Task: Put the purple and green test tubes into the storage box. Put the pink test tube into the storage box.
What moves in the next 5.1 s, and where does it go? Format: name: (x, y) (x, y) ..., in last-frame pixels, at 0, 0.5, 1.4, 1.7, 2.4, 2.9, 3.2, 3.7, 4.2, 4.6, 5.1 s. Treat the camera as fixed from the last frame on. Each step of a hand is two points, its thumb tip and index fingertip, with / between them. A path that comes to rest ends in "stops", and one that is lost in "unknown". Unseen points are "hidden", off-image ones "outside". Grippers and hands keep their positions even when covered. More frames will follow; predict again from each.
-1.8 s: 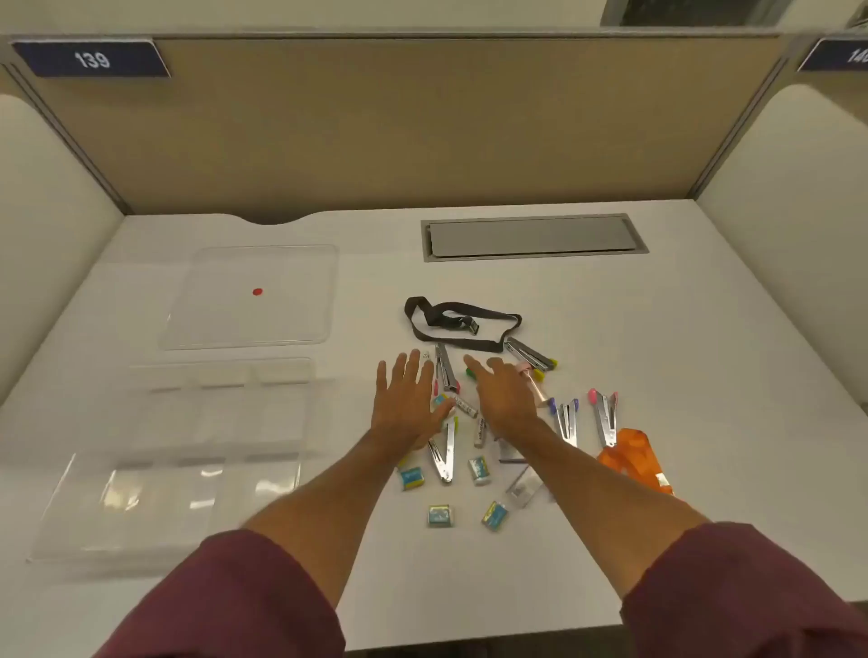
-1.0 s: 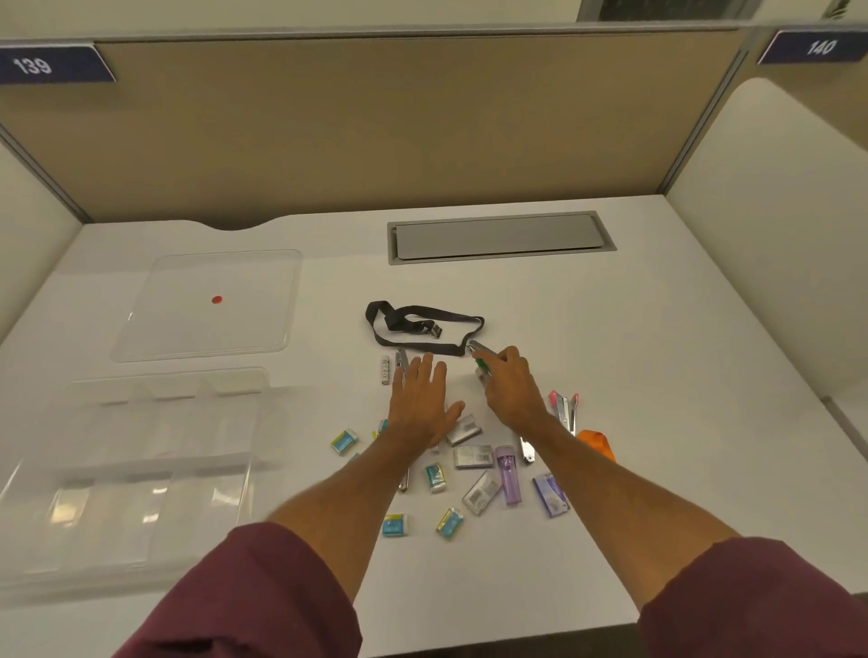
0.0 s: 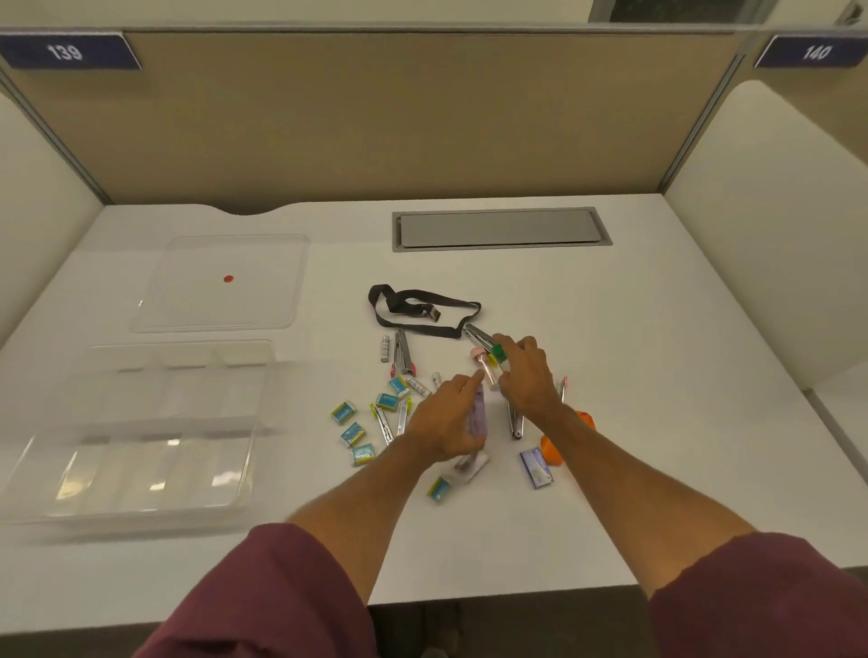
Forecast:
purple test tube: (477, 411) (346, 386) (196, 469) (199, 479) stops
green-capped test tube: (499, 355) (390, 356) (218, 450) (221, 454) (229, 462) (234, 469) stops
pink test tube: (486, 365) (486, 365) (486, 365) (486, 365) (486, 365) (472, 364) (463, 363) (448, 361) (309, 392) (232, 425) (221, 451)
left hand: (490, 436)/(481, 372) (369, 412)/(357, 348) (209, 496)/(206, 416) (206, 496)/(212, 427) (327, 410)/(318, 360) (415, 401)/(396, 360) (418, 399)/(398, 359) (400, 407)/(384, 363) (268, 446)/(256, 387) (193, 500)/(190, 419) (199, 515)/(192, 427)
right hand: (506, 376)/(499, 334) (388, 379)/(388, 341) (196, 470)/(217, 436) (212, 459)/(223, 433) (357, 404)/(367, 374) (482, 373)/(472, 351) (489, 369)/(477, 353) (451, 381)/(449, 337) (288, 419)/(302, 377) (207, 459)/(220, 412) (199, 464)/(219, 434)

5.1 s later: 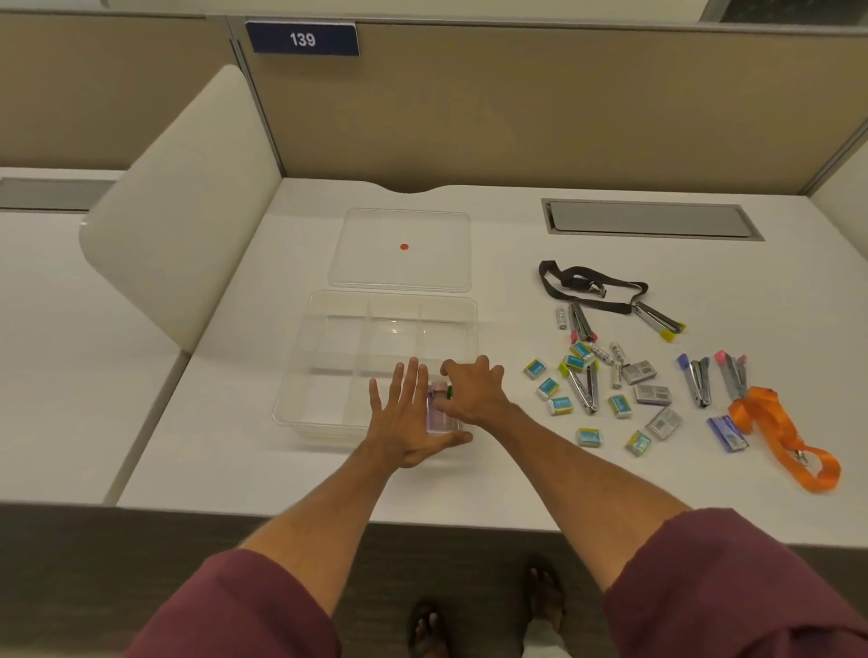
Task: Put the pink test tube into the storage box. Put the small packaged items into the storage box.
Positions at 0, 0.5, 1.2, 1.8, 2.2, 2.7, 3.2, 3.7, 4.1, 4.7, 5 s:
pink test tube: (439, 389) (439, 398) (440, 409) stops
small blue-yellow packet: (589, 437) hidden hidden (607, 387) (569, 367) (429, 361) (388, 395) (391, 397) stops
small blue-yellow packet: (637, 442) (637, 442) (637, 442) (637, 442) (637, 442) (637, 442) (637, 442) (637, 442) (637, 442) (588, 409) (562, 392)
left hand: (467, 430)/(427, 363) (513, 400)/(480, 345) (569, 413)/(566, 381) (560, 421)/(574, 407) (517, 387)/(534, 348) (383, 374)/(385, 365) (369, 411)/(369, 385) (413, 384)/(414, 352) (525, 408)/(524, 363) (571, 416)/(562, 375) (540, 423)/(550, 409)
right hand: (436, 394)/(444, 373) (513, 382)/(517, 367) (578, 435)/(576, 424) (602, 389)/(597, 380) (571, 369)/(561, 356) (426, 366)/(420, 354) (385, 392)/(378, 384) (426, 374)/(424, 349) (548, 405)/(554, 375) (634, 439)/(623, 425) (630, 430)/(618, 420)

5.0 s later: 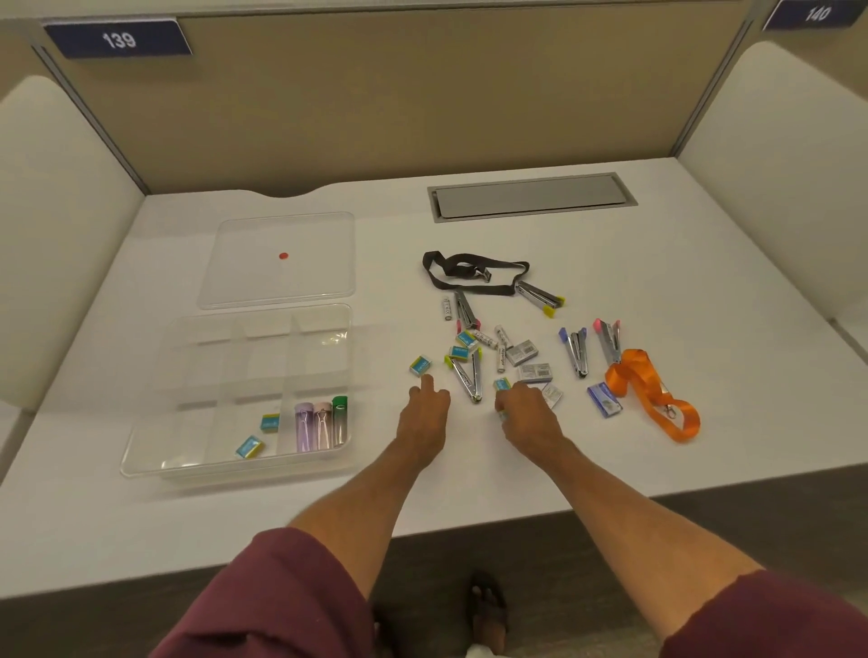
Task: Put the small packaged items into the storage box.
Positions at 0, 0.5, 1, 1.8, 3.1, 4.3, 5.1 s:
small blue-yellow packet: (436, 388) (385, 366) (255, 402) hidden hidden hidden hidden
small blue-yellow packet: (420, 365) (420, 365) (420, 365) (420, 365) hidden (238, 423) hidden
small blue-yellow packet: (460, 353) (460, 353) (460, 353) (460, 353) hidden (247, 418) hidden
left hand: (425, 421)/(435, 404) (344, 372)/(355, 363) (234, 417)/(249, 400) (279, 388)/(287, 366) (396, 348)/(403, 334) (230, 433)/(219, 393) (367, 361)/(368, 334)
right hand: (512, 413)/(503, 404) (387, 374)/(378, 356) (257, 414)/(249, 396) (298, 400)/(295, 386) (459, 346)/(444, 339) (246, 430)/(238, 410) (402, 366)/(396, 348)

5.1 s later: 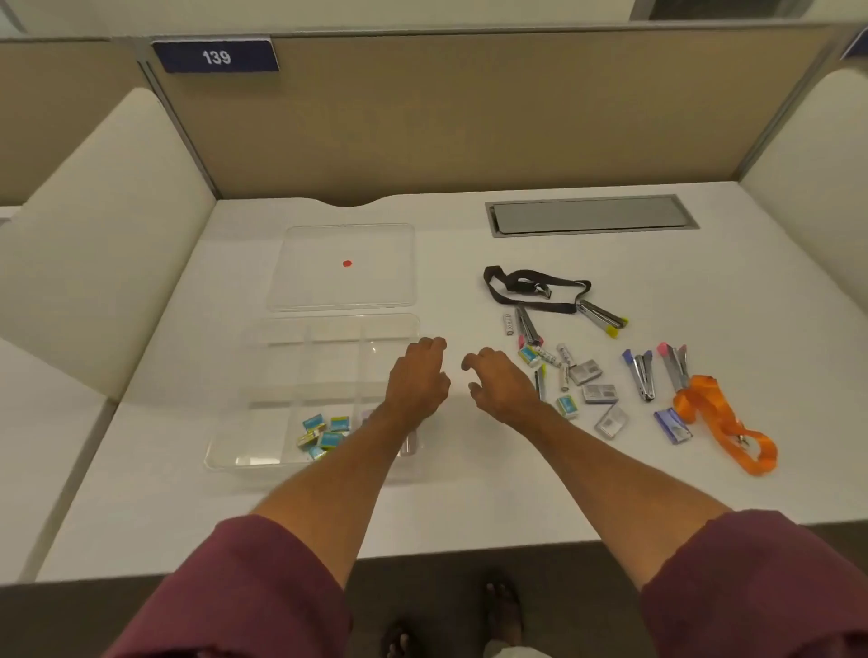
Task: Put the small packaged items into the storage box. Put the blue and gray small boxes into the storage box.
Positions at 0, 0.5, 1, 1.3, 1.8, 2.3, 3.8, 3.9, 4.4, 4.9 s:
small blue-yellow packet: (567, 406) (571, 393) (575, 381) (571, 377) (491, 350) (364, 389) hidden hidden hidden hidden
small blue-yellow packet: (529, 355) (535, 358) (509, 354) (493, 352) (464, 347) (329, 397) hidden hidden hidden hidden
left hand: (440, 373)/(440, 346) (525, 361)/(531, 341) (529, 363)/(532, 354) (522, 367)/(530, 354) (465, 349)/(465, 328) (330, 406)/(328, 371) (485, 389)/(483, 355) (503, 387)/(502, 356) (611, 417)/(608, 386) (617, 431)/(624, 405)
right hand: (473, 379)/(466, 360) (565, 402)/(558, 385) (566, 388)/(567, 374) (563, 384)/(561, 369) (482, 357)/(482, 342) (365, 394)/(360, 383) (517, 398)/(514, 381) (539, 399)/(535, 383) (640, 413)/(641, 389) (660, 425)/(656, 389)

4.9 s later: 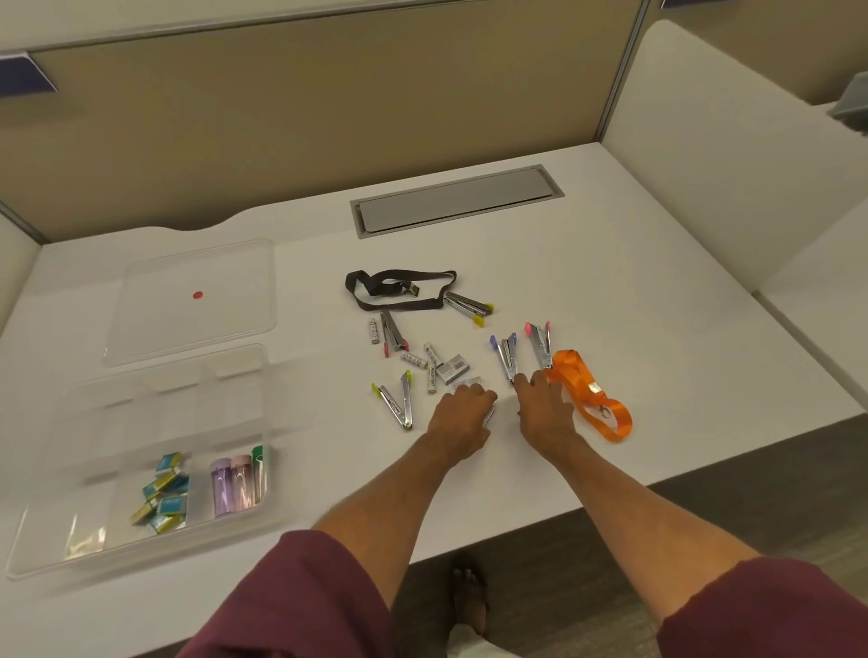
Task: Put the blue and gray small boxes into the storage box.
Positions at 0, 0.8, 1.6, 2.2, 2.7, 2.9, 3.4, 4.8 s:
small blue box: hidden (359, 377) (92, 473) (87, 507) (107, 508) stops
small gray box: (488, 414) hidden (81, 508) (90, 533) stops
small gray box: (470, 387) (470, 387) (470, 387) (470, 387) (470, 387) (470, 387) hidden (341, 366)
small gray box: (453, 368) (453, 368) (453, 368) (453, 368) (453, 368) (453, 368) (453, 368) (317, 371)
left hand: (481, 426)/(488, 397) (330, 414)/(333, 387) (78, 532)/(79, 501) (19, 532)/(20, 480) (169, 441)/(173, 403) (265, 415)/(272, 381) (417, 382)/(422, 359) (309, 398)/(309, 368)
right hand: (526, 409)/(520, 374) (352, 378)/(356, 365) (64, 496)/(79, 470) (46, 523)/(61, 503) (227, 430)/(233, 412) (331, 402)/(335, 386) (446, 392)/(456, 374) (328, 378)/(334, 355)

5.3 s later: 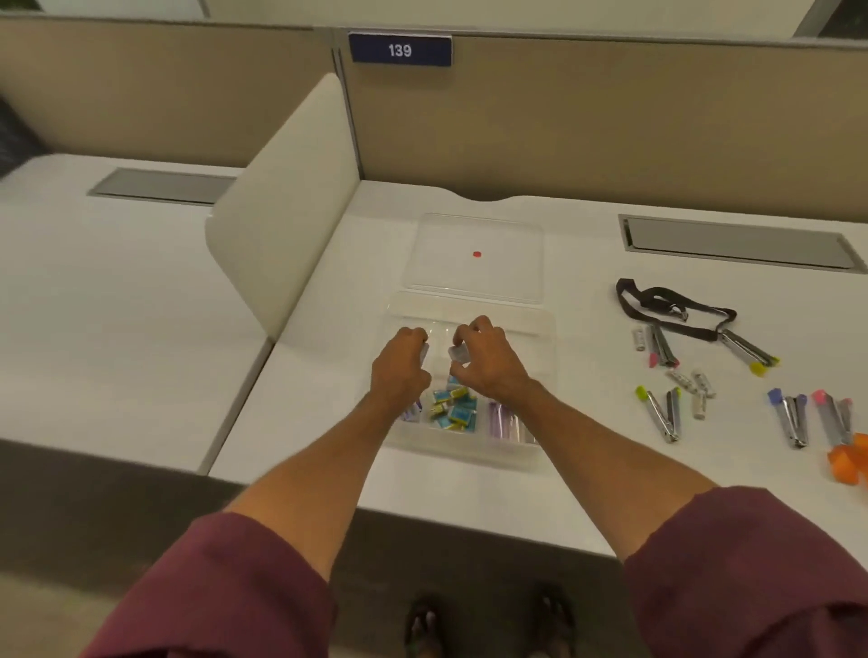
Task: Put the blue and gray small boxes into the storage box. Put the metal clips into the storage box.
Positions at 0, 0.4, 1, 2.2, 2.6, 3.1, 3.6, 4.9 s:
small gray box: (460, 353) (406, 366) hidden hidden hidden hidden hidden hidden
green-tipped metal clip: (663, 414) (663, 414) (663, 414) hidden (655, 380) (588, 319) (529, 326) hidden
pink-tipped metal clip: (660, 346) (660, 346) (660, 346) (660, 346) (660, 346) (633, 326) (605, 304) hidden
left hand: (419, 373)/(421, 349) (403, 401)/(396, 383) (430, 370)/(433, 335) (692, 426)/(680, 397) (645, 401)/(649, 375) (589, 339)/(584, 313) (524, 341)/(519, 319) (538, 337)/(533, 309)
right hand: (453, 362)/(459, 343) (401, 375)/(403, 360) (455, 375)/(458, 352) (708, 390)/(705, 373) (671, 352)/(669, 338) (661, 353)/(661, 339) (600, 315)/(602, 307) (548, 333)/(550, 324)

